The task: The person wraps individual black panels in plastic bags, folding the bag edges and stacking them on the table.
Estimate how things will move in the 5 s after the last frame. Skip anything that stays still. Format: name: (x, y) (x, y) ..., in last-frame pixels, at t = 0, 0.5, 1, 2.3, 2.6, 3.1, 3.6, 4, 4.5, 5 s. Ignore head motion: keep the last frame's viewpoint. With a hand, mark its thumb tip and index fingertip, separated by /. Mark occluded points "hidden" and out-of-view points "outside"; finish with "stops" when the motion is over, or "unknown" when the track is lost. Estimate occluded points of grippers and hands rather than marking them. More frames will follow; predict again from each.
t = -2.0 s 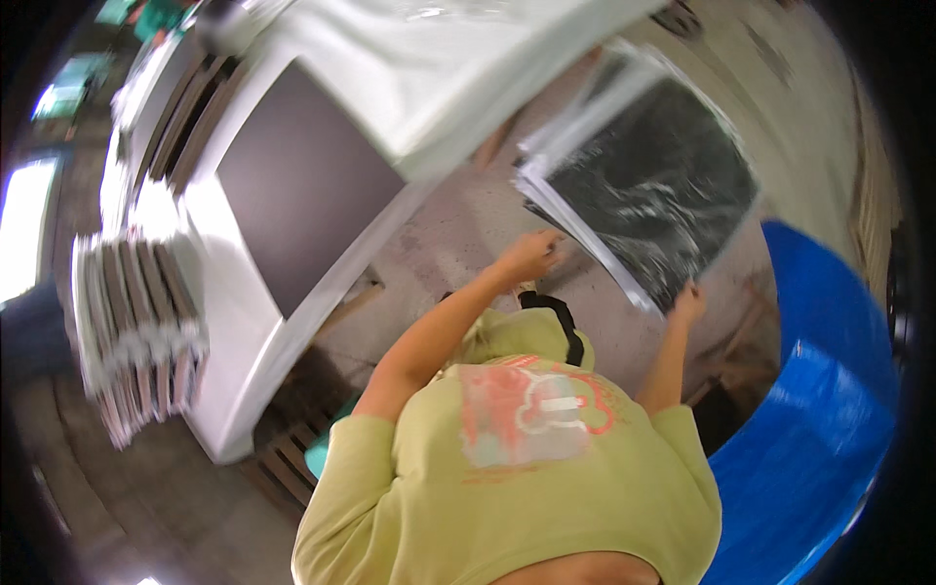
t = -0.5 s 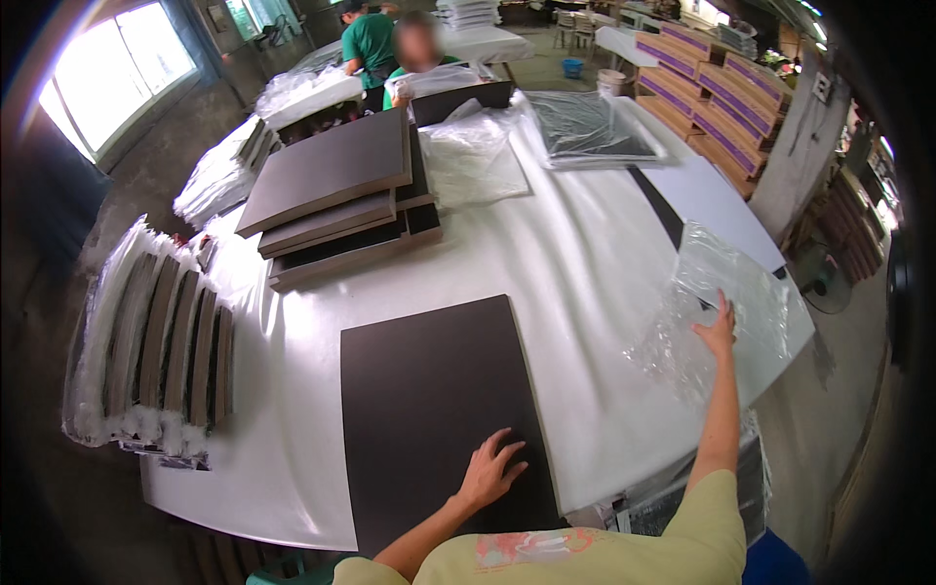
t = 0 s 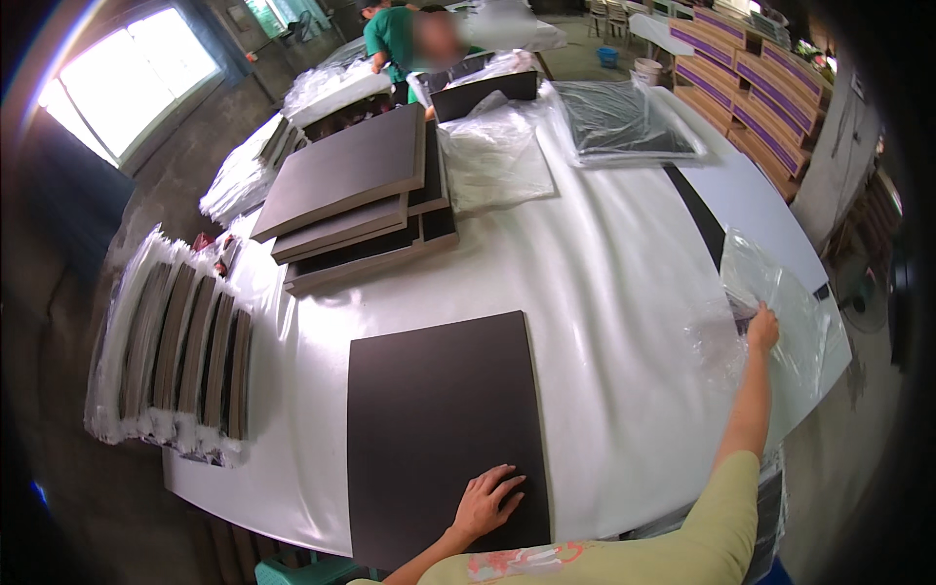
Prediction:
pack of folded clear plastic bags: (775, 322) (647, 205) (636, 288) (657, 323) (653, 315) (657, 321) (663, 337) (647, 332) (652, 333) (644, 337)
left hand: (519, 496)/(521, 477) (518, 495)/(518, 478) (552, 420)/(552, 394) (642, 403)/(677, 372) (639, 405)/(674, 371) (642, 405)/(668, 364) (656, 429)/(678, 367) (660, 414)/(670, 360) (658, 422)/(669, 364) (667, 400)/(673, 371)
right hand: (758, 312)/(762, 297) (653, 204)/(655, 195) (634, 310)/(638, 281) (658, 398)/(665, 400) (654, 403)/(656, 402) (649, 400)/(652, 402) (661, 412)/(674, 401) (666, 402)/(673, 401) (684, 408)/(687, 412) (670, 483)/(678, 463)

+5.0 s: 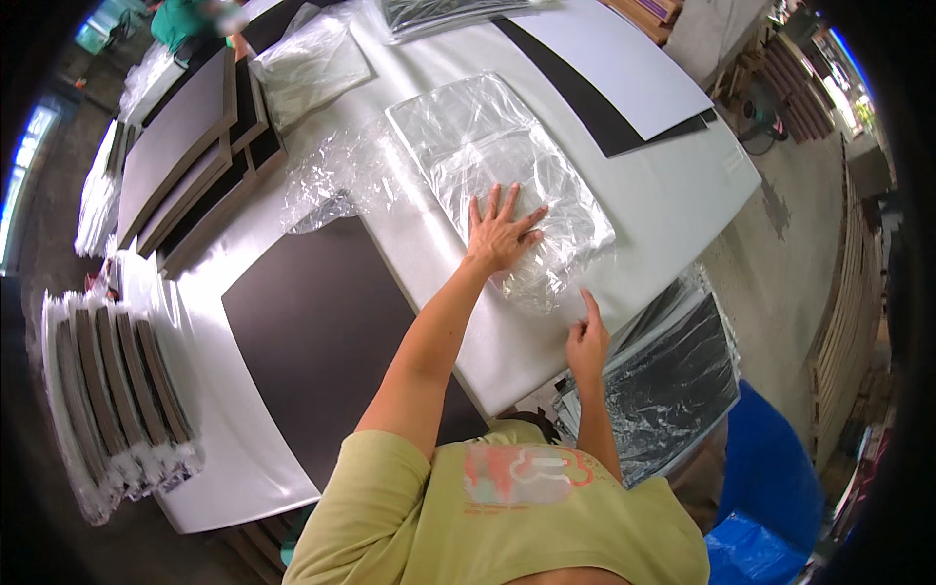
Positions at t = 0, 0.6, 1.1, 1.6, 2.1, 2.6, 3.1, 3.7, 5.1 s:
pack of folded clear plastic bags: (497, 178) (523, 183) (538, 179) (546, 187) (566, 222) (578, 226) (569, 226) (568, 230) (578, 223)
left hand: (543, 236)/(542, 206) (543, 238)/(541, 235) (542, 227)/(540, 229) (526, 207)/(525, 208) (542, 262)/(528, 235) (597, 312)/(599, 305) (588, 322)/(569, 270) (595, 304)/(558, 243) (610, 268)/(574, 199)
right hand: (579, 322)/(580, 299) (577, 271)/(573, 260) (574, 257)/(578, 254) (582, 323)/(590, 311) (648, 348)/(657, 354) (614, 315)/(619, 301) (600, 284)/(601, 271) (616, 284)/(615, 267) (668, 276)/(658, 260)

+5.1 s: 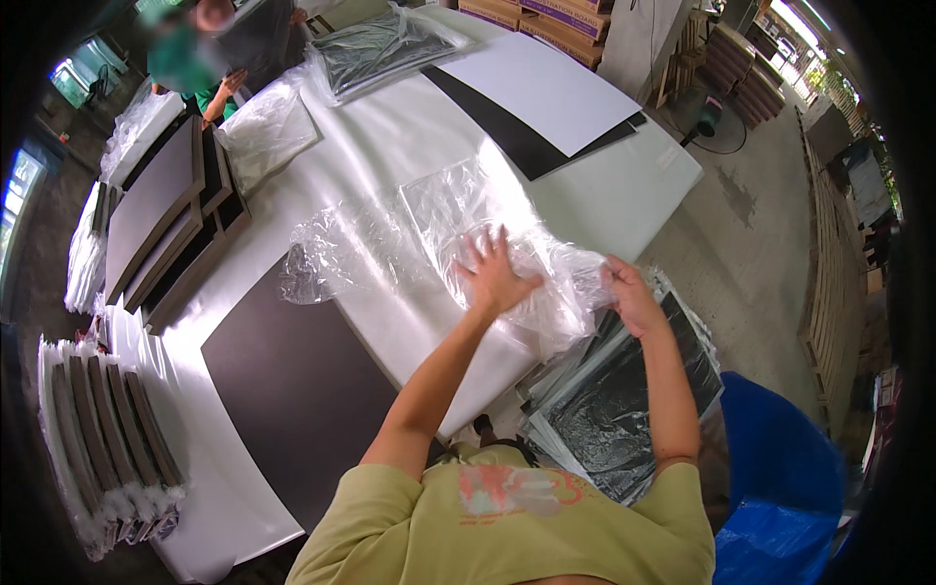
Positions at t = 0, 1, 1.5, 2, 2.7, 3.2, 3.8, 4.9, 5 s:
pack of folded clear plastic bags: (483, 241) (514, 196) (487, 173) (407, 163) stops
clear plastic bag: (573, 290) (599, 250) (766, 213) (712, 324) (480, 297) (493, 307) (404, 555) outside outside
left hand: (545, 283)/(500, 225) (514, 218)/(504, 211) (459, 157)/(455, 154) (441, 203)/(439, 195) (495, 221)/(469, 178) (454, 228)/(482, 213) (340, 527)/(351, 484) outside outside
right hand: (599, 277)/(588, 264) (660, 241)/(654, 252) (852, 255)/(853, 212) (815, 291)/(821, 271) (523, 121)/(522, 99) (505, 185)/(516, 98) (380, 562)/(353, 534) outside outside

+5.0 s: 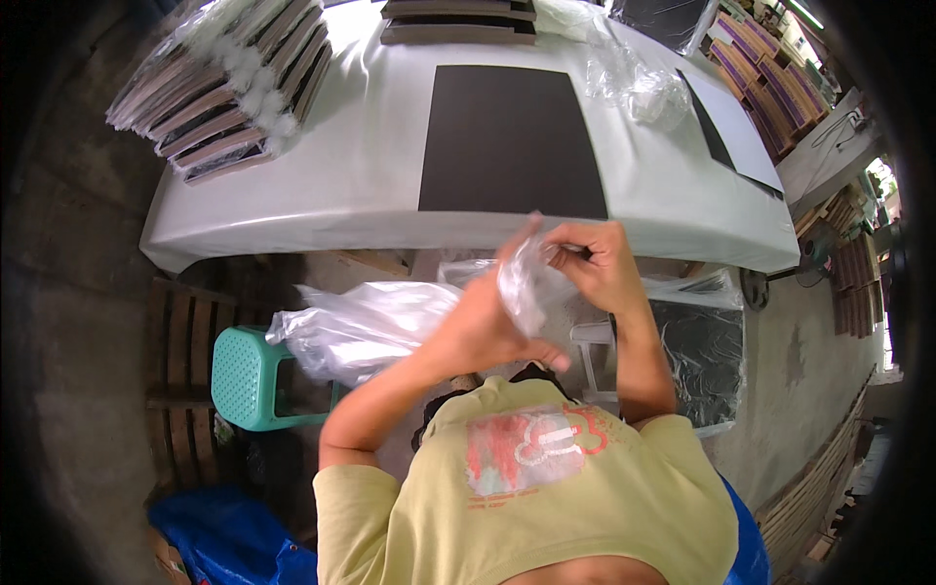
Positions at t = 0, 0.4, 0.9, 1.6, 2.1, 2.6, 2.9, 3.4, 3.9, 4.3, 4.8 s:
black panel with white back: (509, 137) (509, 137) (509, 137) (509, 137) (509, 137) (509, 137) (509, 137) (513, 137) (506, 176) (517, 166) (525, 158)
clear plastic bag: (490, 285) (565, 336) (543, 268) (448, 295) (559, 345) (495, 269) (513, 295) (514, 225) (506, 271) (511, 247) (520, 228)
left hand: (535, 359)/(511, 275) (425, 389)/(444, 361) (436, 299)/(436, 292) (322, 222)/(318, 201) (421, 320)/(440, 307) (329, 267)/(343, 247) (403, 308)/(399, 293) (424, 224)/(418, 212) (409, 271)/(406, 263) (405, 241)/(405, 234) (422, 213)/(420, 205)
right hand: (550, 247)/(544, 251) (682, 214)/(673, 213) (593, 280)/(591, 252) (623, 297)/(566, 293) (646, 341)/(629, 324) (655, 280)/(637, 237) (613, 298)/(608, 266) (602, 227)/(610, 211) (614, 271)/(612, 256) (611, 255)/(619, 248) (611, 249)/(613, 242)

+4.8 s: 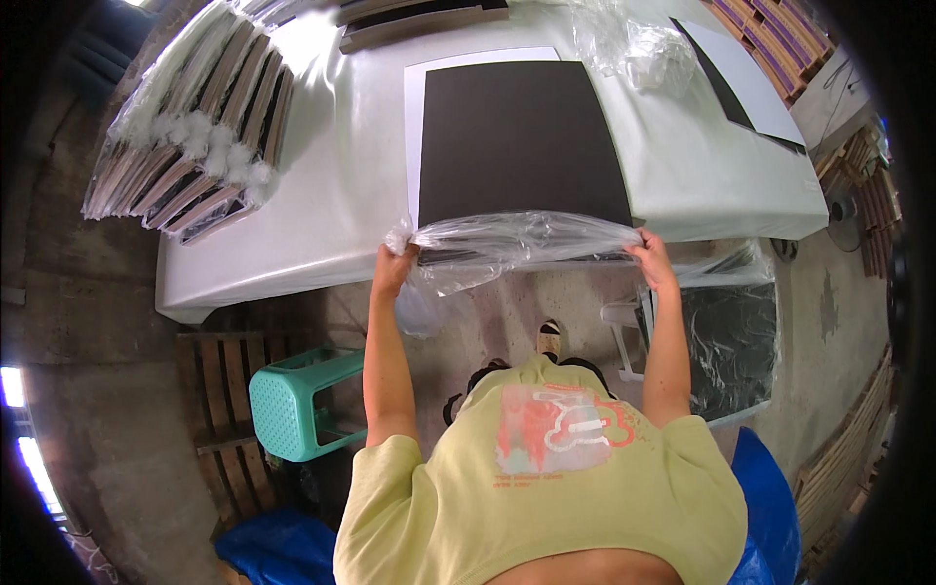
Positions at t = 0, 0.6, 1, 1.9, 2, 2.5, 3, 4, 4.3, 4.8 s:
black panel with white back: (519, 154) (524, 43) (495, 46) (532, 257) (535, 256) (559, 260) (714, 333) (725, 381) stops
clear plastic bag: (524, 241) outside (494, 25) (531, 256) (534, 254) (557, 259) (713, 332) (725, 381) stops
clear plastic bag: hidden hidden hidden (429, 401) (434, 403) (427, 374) (520, 319) (574, 285) (546, 293) (541, 275)
left hand: (415, 244)/(412, 233) (270, 34)/(272, 30) (386, 125)/(380, 128) (412, 367)/(404, 349) (413, 392)/(413, 378) (421, 311)/(414, 302) (507, 286)/(524, 264) (567, 267)/(555, 234) (545, 266)/(540, 264) (416, 283)/(417, 298)
right hand: (627, 246)/(629, 237) (751, 45)/(738, 28) (645, 106)/(660, 92) (636, 354)/(636, 346) (632, 372)/(633, 362) (624, 313)/(626, 296) (692, 415)/(700, 415) (585, 245)/(587, 251) (580, 245)/(574, 237) (646, 215)/(644, 208)

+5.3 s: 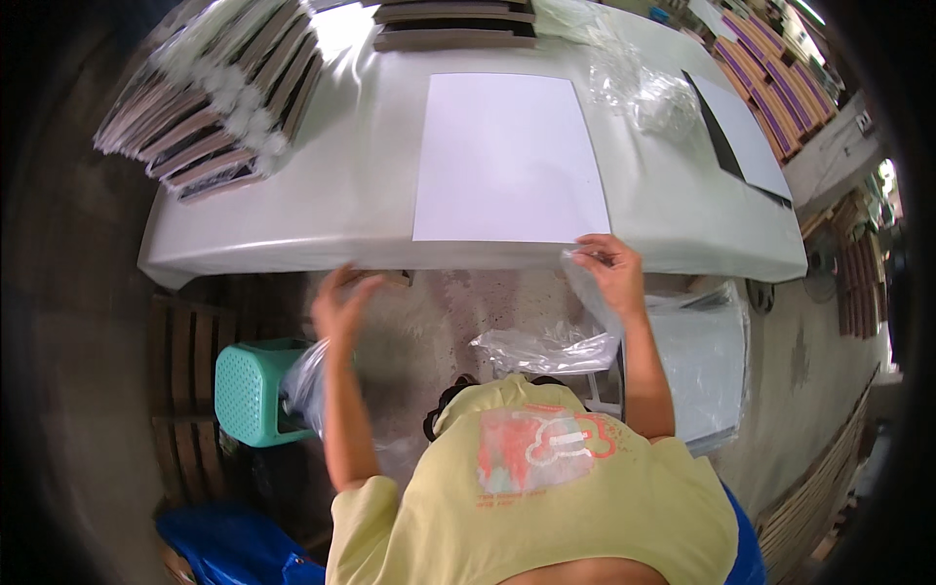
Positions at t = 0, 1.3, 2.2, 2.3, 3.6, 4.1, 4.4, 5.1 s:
white panel with black back: (507, 154) (507, 154) (507, 154) (507, 154) (508, 214) (516, 204) (510, 194) (526, 75)
clear plastic bag: (563, 339) (595, 302) (509, 291) (526, 289) (512, 320) (526, 299) (526, 279) (520, 93)
left hand: (369, 292)/(348, 273) (445, 357)/(464, 294) (307, 310)/(356, 235) (317, 316)/(370, 243) (403, 324)/(403, 319) (429, 312)/(423, 291) (428, 284)/(422, 278) (399, 136)/(388, 137)
right hand: (583, 256)/(585, 242) (708, 291)/(660, 263) (670, 261)/(654, 240) (680, 261)/(663, 236) (619, 315)/(618, 300) (629, 291)/(630, 278) (621, 260)/(623, 249) (660, 155)/(668, 146)

